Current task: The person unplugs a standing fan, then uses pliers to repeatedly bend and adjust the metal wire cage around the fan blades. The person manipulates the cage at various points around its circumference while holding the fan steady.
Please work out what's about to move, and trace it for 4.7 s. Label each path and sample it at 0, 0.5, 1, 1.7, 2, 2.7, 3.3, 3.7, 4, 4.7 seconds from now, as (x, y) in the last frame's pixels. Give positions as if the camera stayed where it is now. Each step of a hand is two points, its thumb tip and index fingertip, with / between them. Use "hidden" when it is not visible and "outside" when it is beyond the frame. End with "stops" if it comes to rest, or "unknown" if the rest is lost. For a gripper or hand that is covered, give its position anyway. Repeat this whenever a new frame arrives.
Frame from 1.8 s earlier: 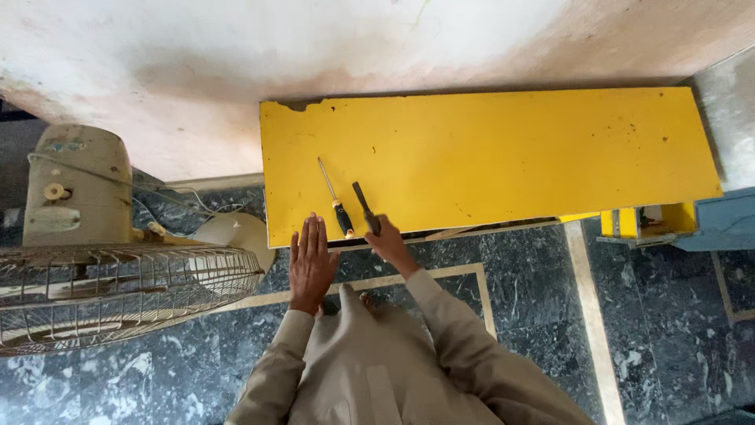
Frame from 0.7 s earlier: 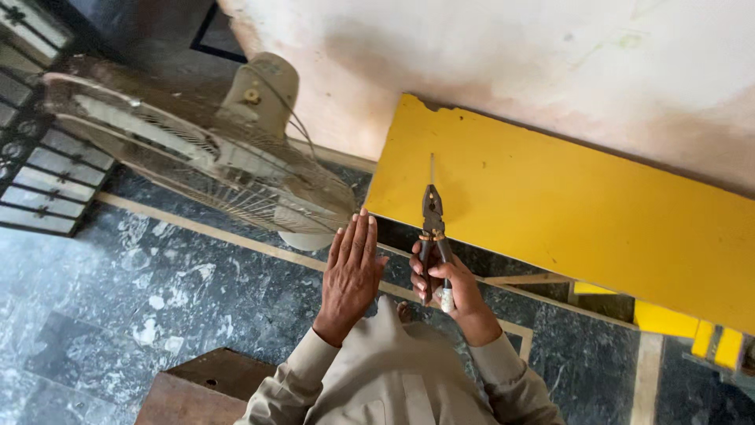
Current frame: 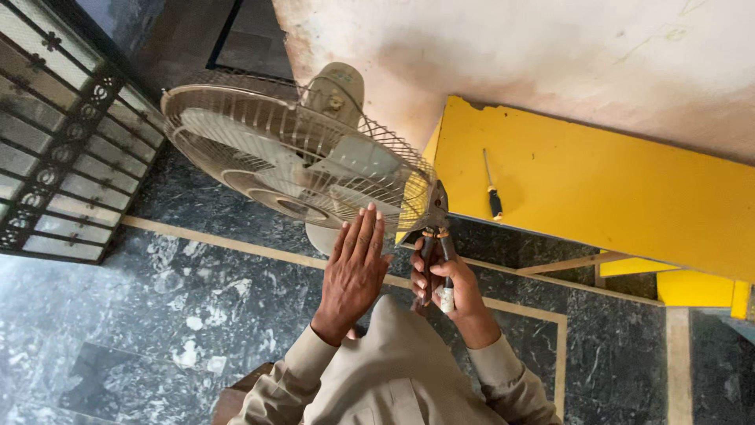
dark-handled metal pliers: (436, 236) (370, 227) (317, 219) (308, 208) (300, 201) (294, 191) stops
left hand: (389, 256)/(379, 215) (321, 240)/(306, 194) (270, 189)/(265, 145) (268, 163)/(276, 117) (263, 159)/(273, 114) (261, 150)/(277, 108) (271, 155)/(275, 107) (266, 152)/(275, 107) (266, 152)/(281, 109) (275, 148)/(262, 83)
right hand: (437, 266)/(420, 247) (369, 262)/(354, 239) (304, 249)/(298, 225) (289, 238)/(289, 214) (283, 231)/(281, 208) (277, 221)/(277, 198) (278, 221)/(276, 199) (278, 224)/(275, 199) (280, 224)/(277, 199) (283, 222)/(281, 197)

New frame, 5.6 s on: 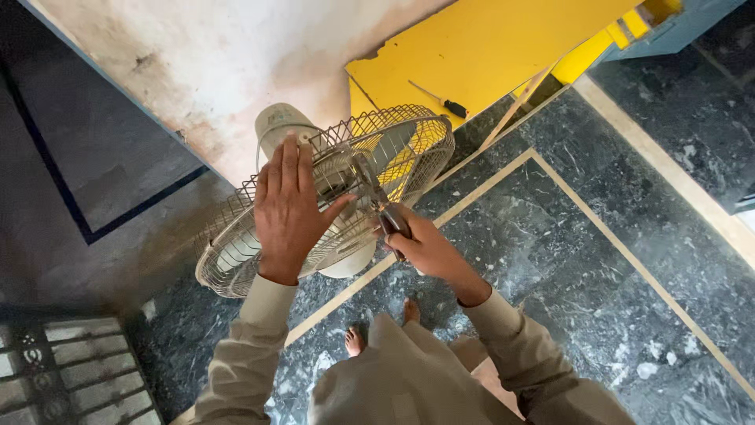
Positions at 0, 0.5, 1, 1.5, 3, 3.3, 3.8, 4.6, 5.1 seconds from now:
dark-handled metal pliers: (381, 207) (381, 199) (383, 198) (386, 198) (384, 200) (384, 198) (382, 199) (384, 184) (392, 185)
right hand: (391, 238)/(375, 218) (393, 230)/(379, 216) (393, 228)/(382, 217) (396, 226)/(383, 205) (390, 233)/(389, 198) (387, 228)/(394, 191) (390, 230)/(397, 188) (390, 219)/(400, 177) (396, 219)/(410, 181)

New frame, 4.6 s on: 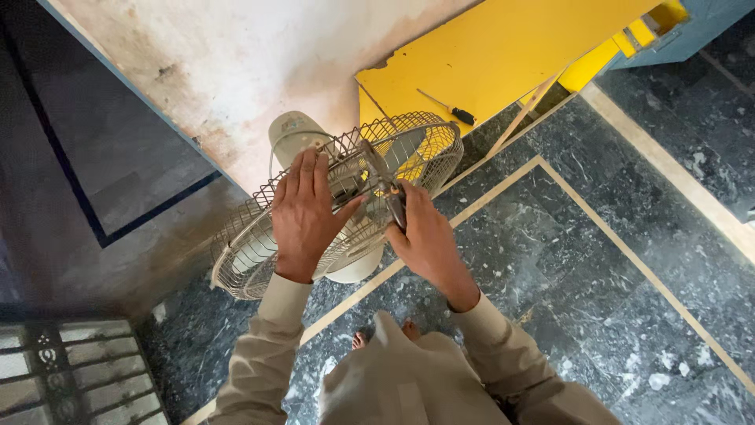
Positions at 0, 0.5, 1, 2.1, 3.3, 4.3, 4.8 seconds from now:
dark-handled metal pliers: (389, 189) (397, 190) (403, 187) (465, 152) (464, 161) (470, 155) (472, 158)
standing fan with wire cage: (336, 197) (340, 198) (343, 198) (366, 179) (353, 172) (361, 170) (362, 171)
left hand: (362, 198)/(322, 155) (363, 197)/(320, 155) (368, 199)/(320, 148) (443, 164)/(433, 100) (435, 157)/(428, 97) (439, 157)/(429, 99) (441, 158)/(429, 102)
right hand: (395, 223)/(405, 183) (402, 224)/(414, 186) (409, 218)/(421, 181) (471, 177)/(473, 149) (479, 172)/(456, 163) (482, 168)/(462, 167) (483, 166)/(454, 161)

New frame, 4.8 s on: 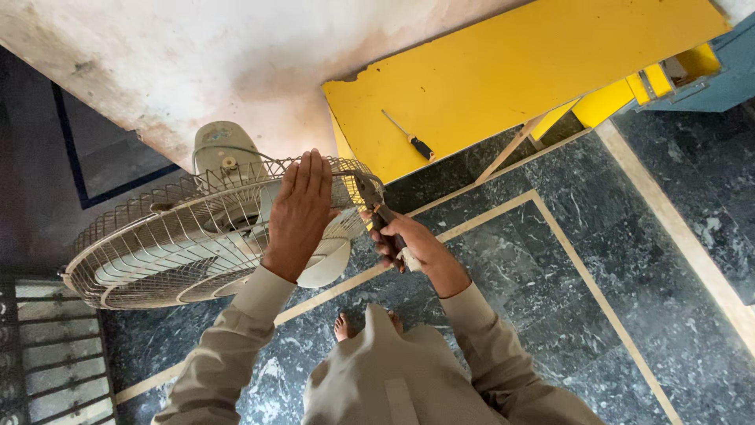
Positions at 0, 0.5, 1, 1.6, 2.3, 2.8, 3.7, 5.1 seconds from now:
dark-handled metal pliers: (381, 216) (380, 214) (379, 214) (380, 212) (378, 210) (381, 207) (396, 192) (390, 184)
right hand: (387, 229)/(364, 214) (384, 228)/(363, 209) (381, 230)/(364, 209) (376, 229)/(365, 211) (378, 234)/(383, 210) (380, 230)/(373, 203) (385, 211)/(388, 200) (378, 202)/(381, 187)

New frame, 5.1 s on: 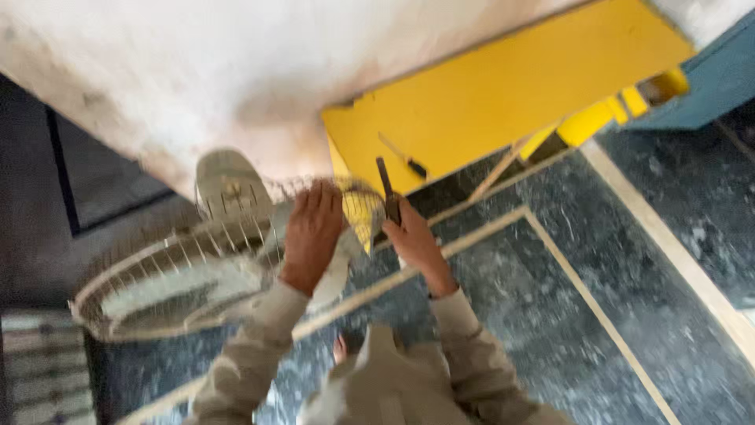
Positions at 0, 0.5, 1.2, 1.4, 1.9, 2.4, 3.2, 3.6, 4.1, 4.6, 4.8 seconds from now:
dark-handled metal pliers: (390, 198) (384, 218) (383, 215) (382, 215) (377, 214) (379, 216) (372, 241) (341, 258) (256, 263) (181, 309) (175, 311)
standing fan with wire cage: (231, 250) (224, 237) (223, 236) (223, 236) (225, 241) (224, 243) (222, 246) (213, 251) (181, 265) (163, 270) (169, 263)
left hand: (343, 222)/(329, 184) (340, 221)/(327, 176) (343, 221)/(329, 172) (344, 221)/(328, 173) (344, 220)/(332, 178) (337, 211)/(330, 174) (317, 207)/(317, 169) (272, 248)/(206, 185) (225, 268)/(146, 215) (169, 310)/(83, 262) (160, 314)/(72, 268)
right hand: (380, 216)/(382, 201) (388, 242)/(374, 217) (382, 235)/(378, 203) (379, 234)/(371, 199) (373, 238)/(378, 198) (378, 237)/(386, 197) (376, 267)/(366, 226) (349, 286)/(332, 242) (267, 297)/(252, 245) (189, 342)/(172, 290) (179, 341)/(168, 293)

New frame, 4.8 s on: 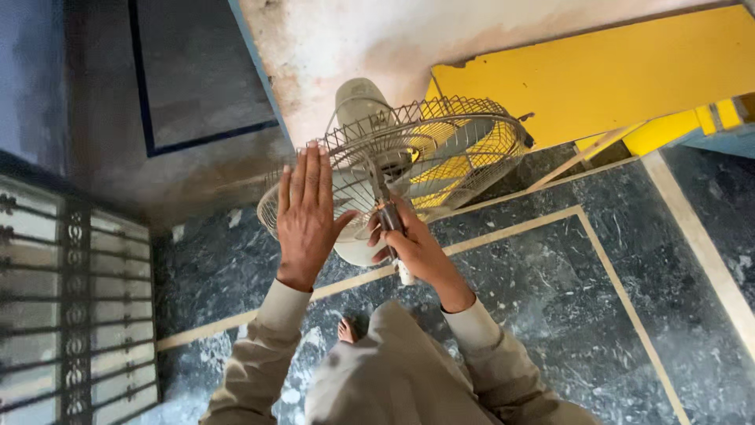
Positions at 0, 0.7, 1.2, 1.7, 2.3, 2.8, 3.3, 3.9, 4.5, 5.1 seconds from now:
dark-handled metal pliers: (385, 210) (340, 234) (324, 242) (323, 242) (324, 246) (321, 247) (309, 244) (313, 245) (357, 239) (355, 241)
standing fan with wire cage: (389, 168) (401, 173) (404, 177) (410, 175) (414, 175) (412, 177) (410, 176) (407, 175) stops
left hand: (357, 215)/(322, 152) (335, 231)/(293, 167) (319, 226)/(300, 172) (317, 230)/(304, 176) (305, 221)/(309, 189) (304, 225)/(307, 190) (301, 220)/(302, 180) (339, 233)/(298, 174) (332, 234)/(308, 190) (321, 234)/(288, 183)
right hand: (387, 236)/(378, 195) (347, 263)/(321, 233) (333, 270)/(308, 238) (334, 267)/(305, 238) (334, 266)/(305, 244) (328, 267)/(303, 251) (310, 274)/(294, 254) (312, 272)/(298, 253) (356, 263)/(343, 232) (357, 264)/(343, 233)

